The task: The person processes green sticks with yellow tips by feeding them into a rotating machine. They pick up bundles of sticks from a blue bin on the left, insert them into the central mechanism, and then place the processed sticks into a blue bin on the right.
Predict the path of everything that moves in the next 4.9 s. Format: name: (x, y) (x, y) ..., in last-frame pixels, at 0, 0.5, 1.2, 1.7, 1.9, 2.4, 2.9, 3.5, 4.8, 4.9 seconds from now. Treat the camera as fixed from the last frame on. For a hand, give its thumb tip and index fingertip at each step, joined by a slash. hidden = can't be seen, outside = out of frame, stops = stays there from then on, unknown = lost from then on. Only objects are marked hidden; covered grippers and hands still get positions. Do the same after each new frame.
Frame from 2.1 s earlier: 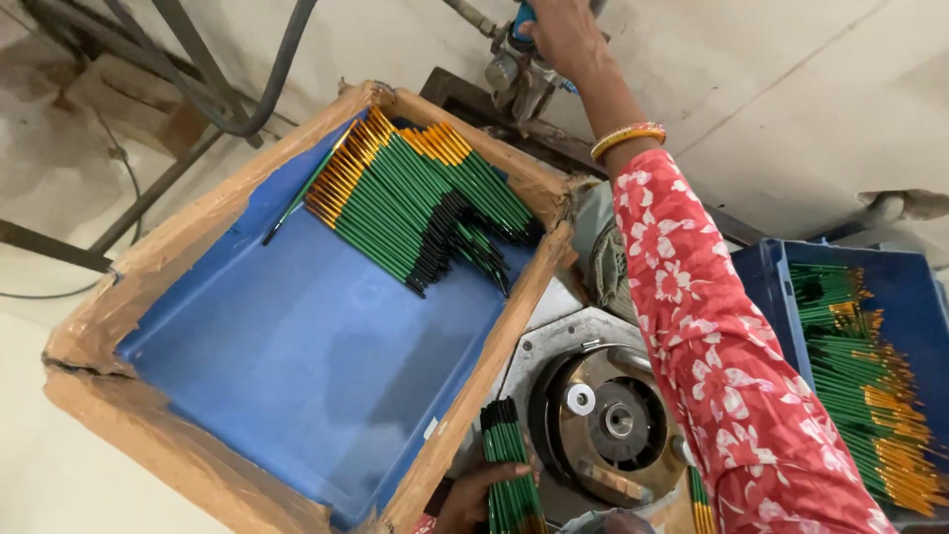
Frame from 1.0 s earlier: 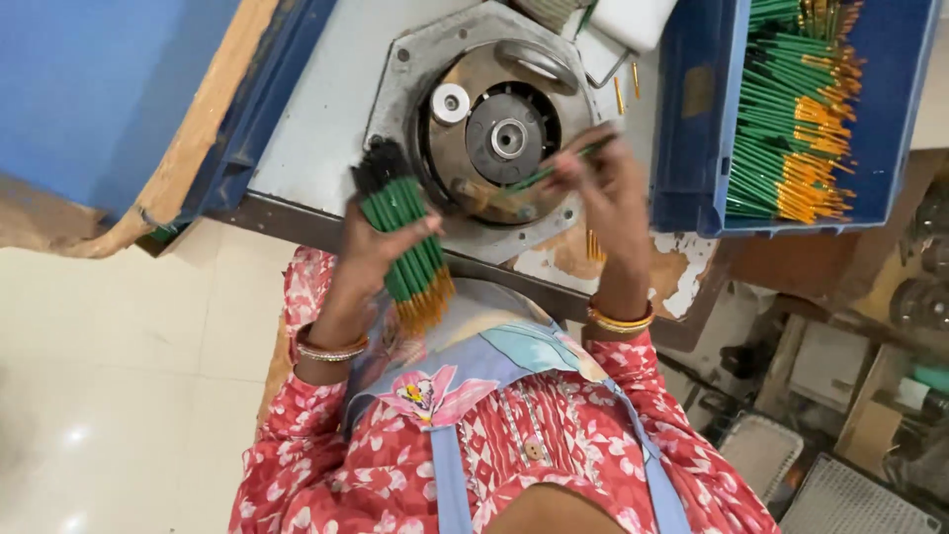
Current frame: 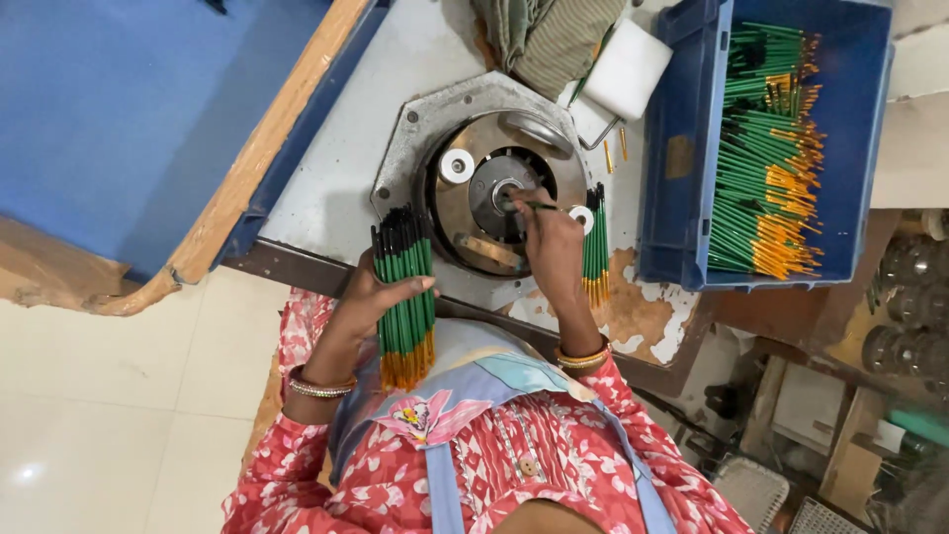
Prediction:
large bundle of green sticks with yellow tips: (405, 297) (414, 276) (416, 271) (428, 278) (432, 281) (426, 283) (374, 252) (417, 285) (413, 313) (410, 298)
small bunch of green sticks with yellow tips: (534, 205) (571, 218) (541, 179) (485, 233) (479, 243) (469, 279) (574, 214) (551, 185) (535, 219) (539, 210)
left hand: (426, 280)/(419, 260) (448, 277)/(438, 259) (441, 260)/(434, 241) (452, 264)/(445, 233) (461, 275)/(454, 237) (448, 271)/(447, 244) (406, 240)/(401, 216) (442, 268)/(431, 256) (432, 279)/(429, 269) (432, 286)/(425, 273)
right hand: (528, 195)/(525, 190) (580, 224)/(574, 224) (521, 184)/(518, 173) (466, 230)/(472, 213) (467, 248)/(471, 240) (470, 287)/(469, 258) (557, 205)/(561, 203) (535, 183)/(543, 180) (539, 223)/(538, 200) (534, 222)/(536, 200)

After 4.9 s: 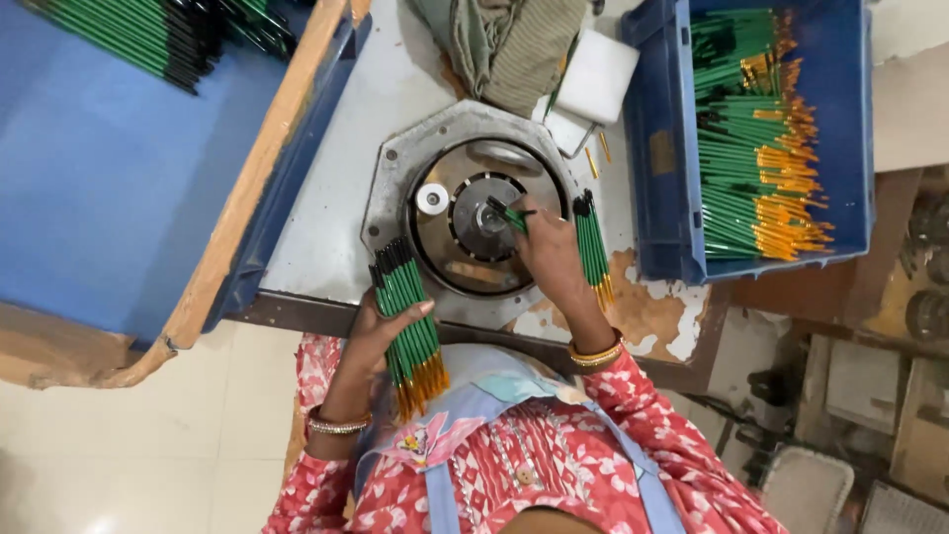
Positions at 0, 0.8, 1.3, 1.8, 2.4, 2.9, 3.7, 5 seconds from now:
small bunch of green sticks with yellow tips: (520, 223) (559, 237) (505, 230) (558, 246) (506, 225) (565, 242) (508, 216) (499, 240)
left hand: (426, 313)/(418, 300) (432, 301)/(424, 284) (417, 306)/(407, 291) (428, 294)/(424, 280) (426, 306)/(416, 286) (430, 298)/(418, 282) (430, 309)/(419, 283) (436, 308)/(425, 287)
right hand: (517, 235)/(515, 214) (536, 242)/(543, 234) (502, 238)/(503, 217) (522, 251)/(530, 235) (503, 233)/(510, 204) (523, 253)/(524, 231) (503, 230)/(509, 206) (500, 249)/(503, 218)

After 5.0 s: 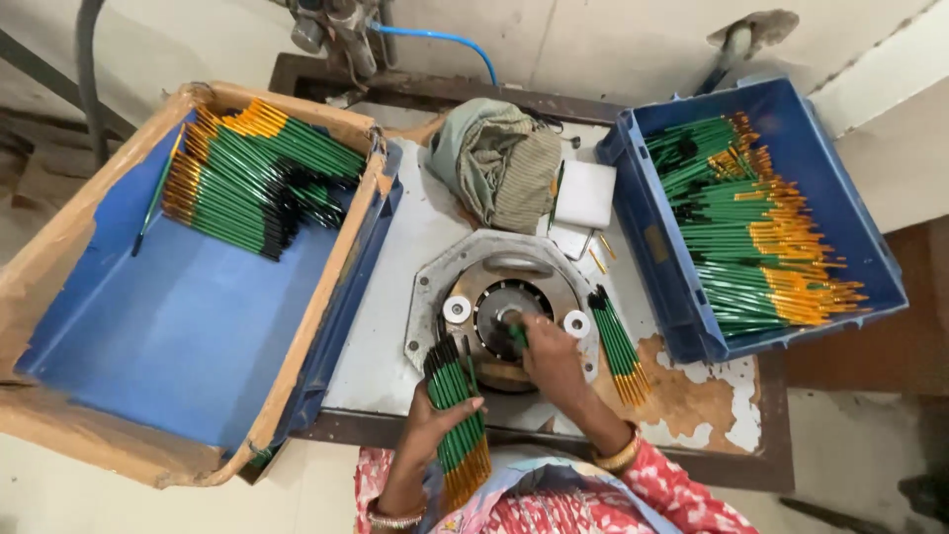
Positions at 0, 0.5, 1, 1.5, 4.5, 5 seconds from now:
large bundle of green sticks with yellow tips: (457, 418) (454, 414) (444, 422) (452, 414) hidden (452, 440)
small bunch of green sticks with yellow tips: (520, 335) (546, 347) (527, 326) (532, 321) (555, 351) (555, 338)
right hand: (523, 343)/(520, 316) (521, 357)/(527, 342) (522, 332)/(514, 307) (527, 327)/(523, 305) (546, 340)/(536, 318) (545, 338)/(537, 308)

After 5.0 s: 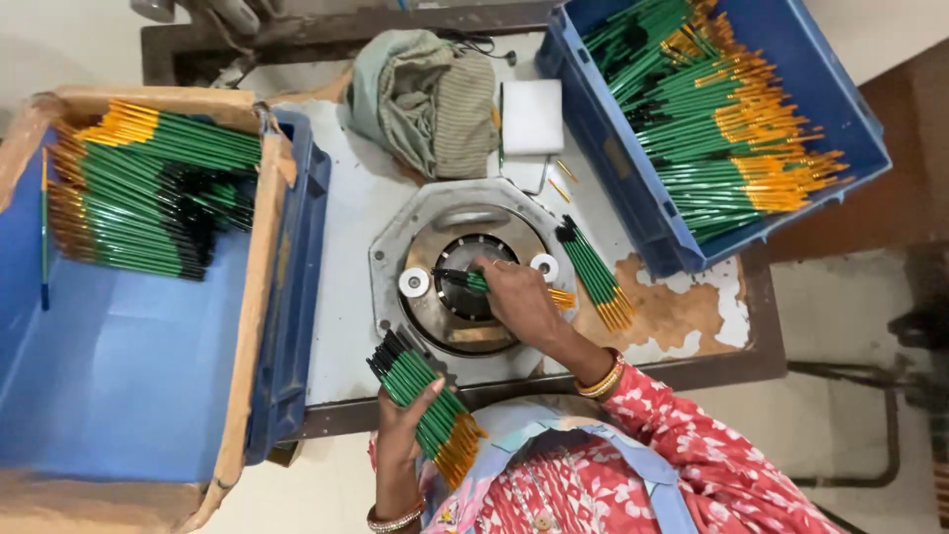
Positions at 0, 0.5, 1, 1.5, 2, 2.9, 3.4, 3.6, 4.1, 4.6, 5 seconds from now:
large bundle of green sticks with yellow tips: (424, 406) (423, 391) (421, 386) (421, 376) (428, 392) (416, 387) (423, 396) (421, 388) (422, 378) (422, 383) (427, 389)
small bunch of green sticks with yellow tips: (504, 288) (508, 316) (503, 277) (465, 345) (499, 280) (502, 279) (499, 284) (496, 271) (516, 282) (498, 268) (485, 270)
left hand: (437, 386)/(430, 374) (445, 370)/(435, 353) (431, 369)/(428, 359) (447, 373)/(433, 343) (433, 364)/(427, 351) (425, 358)/(419, 354) (431, 368)/(428, 359) (436, 367)/(430, 354) (440, 362)/(433, 348) (435, 363)/(430, 356) (445, 365)/(437, 356)
right hand: (494, 289)/(479, 261) (471, 341)/(480, 318) (488, 283)/(478, 261) (448, 340)/(455, 314) (490, 280)/(480, 258) (483, 282)/(486, 262) (487, 282)/(475, 261) (487, 279)/(478, 252) (476, 312)/(475, 292) (486, 281)/(474, 254) (472, 286)/(466, 248)

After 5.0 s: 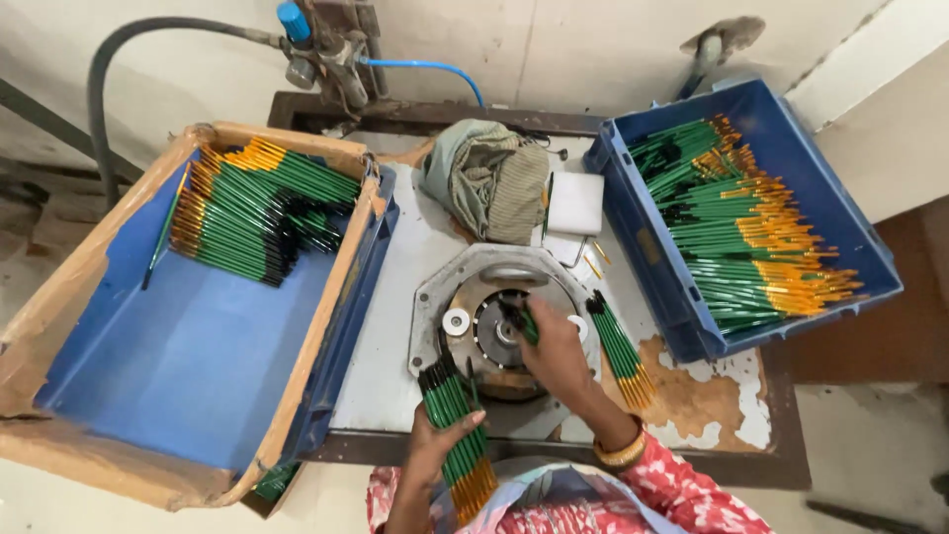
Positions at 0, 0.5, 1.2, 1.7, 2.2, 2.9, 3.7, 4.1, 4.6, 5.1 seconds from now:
large bundle of green sticks with yellow tips: (457, 436) (453, 441) (453, 445) (456, 439) (444, 445) (439, 437) (466, 434) (450, 435) (455, 437) (464, 417)
small bunch of green sticks with yellow tips: (529, 326) (547, 343) (522, 361) (551, 343) (552, 345) (771, 264) hidden hidden hidden hidden
small bunch of green sticks with yellow tips: hidden hidden hidden hidden hidden hidden (513, 391) (536, 333) (533, 323) (503, 380)
left hand: (478, 414)/(470, 406) (457, 403)/(456, 400) (476, 423)/(467, 409) (462, 414)/(455, 401) (455, 427)/(444, 410) (450, 417)/(441, 402) (489, 427)/(477, 407) (464, 422)/(453, 403) (472, 426)/(464, 415) (486, 420)/(475, 400)
right hand: (516, 340)/(516, 304) (532, 346)/(525, 309) (499, 346)/(503, 324) (536, 349)/(523, 314) (537, 342)/(527, 318) (710, 262)/(721, 236) (524, 370)/(524, 372) (555, 333)/(557, 330) (524, 328)/(524, 324) (509, 383)/(520, 376)

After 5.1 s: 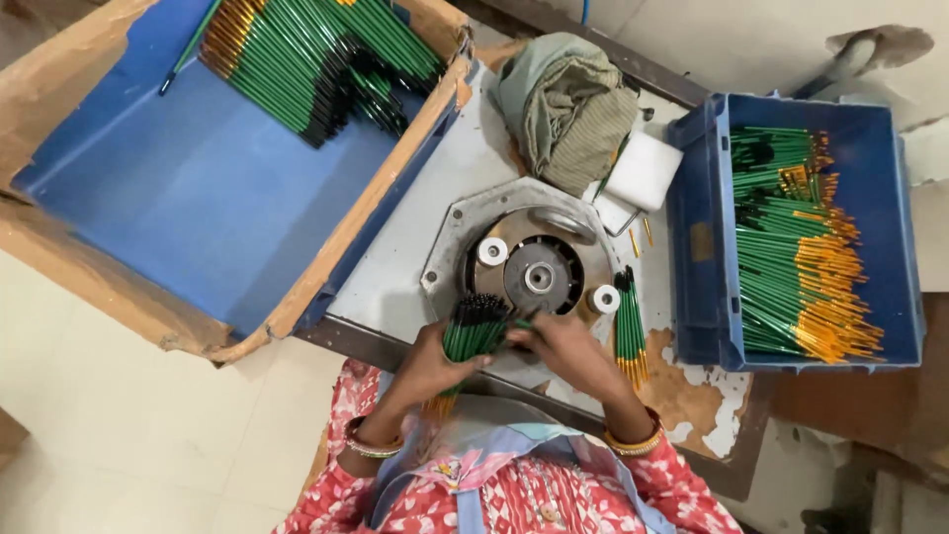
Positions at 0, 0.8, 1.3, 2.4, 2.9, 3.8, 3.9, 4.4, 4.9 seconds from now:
large bundle of green sticks with yellow tips: (466, 344) (446, 349) (443, 347) (437, 345) (440, 354) (448, 354) (444, 350) (450, 360) (443, 349)
small bunch of green sticks with yellow tips: (520, 323) (559, 268) (581, 283) (579, 277) (548, 277) (553, 279) (556, 281) (572, 276) (567, 281)
left hand: (487, 355)/(481, 332) (468, 340)/(465, 326) (469, 332)/(465, 322) (460, 329)/(452, 319) (459, 337)/(457, 330) (460, 333)/(459, 325) (459, 335)/(458, 326) (474, 351)/(471, 338) (467, 333)/(456, 321)
right hand: (527, 329)/(538, 325) (559, 276)/(559, 264) (574, 299)/(575, 284) (580, 298)/(580, 287) (549, 283)/(554, 274) (560, 293)/(562, 270) (556, 292)/(560, 268) (565, 285)/(573, 266) (579, 293)/(585, 267)

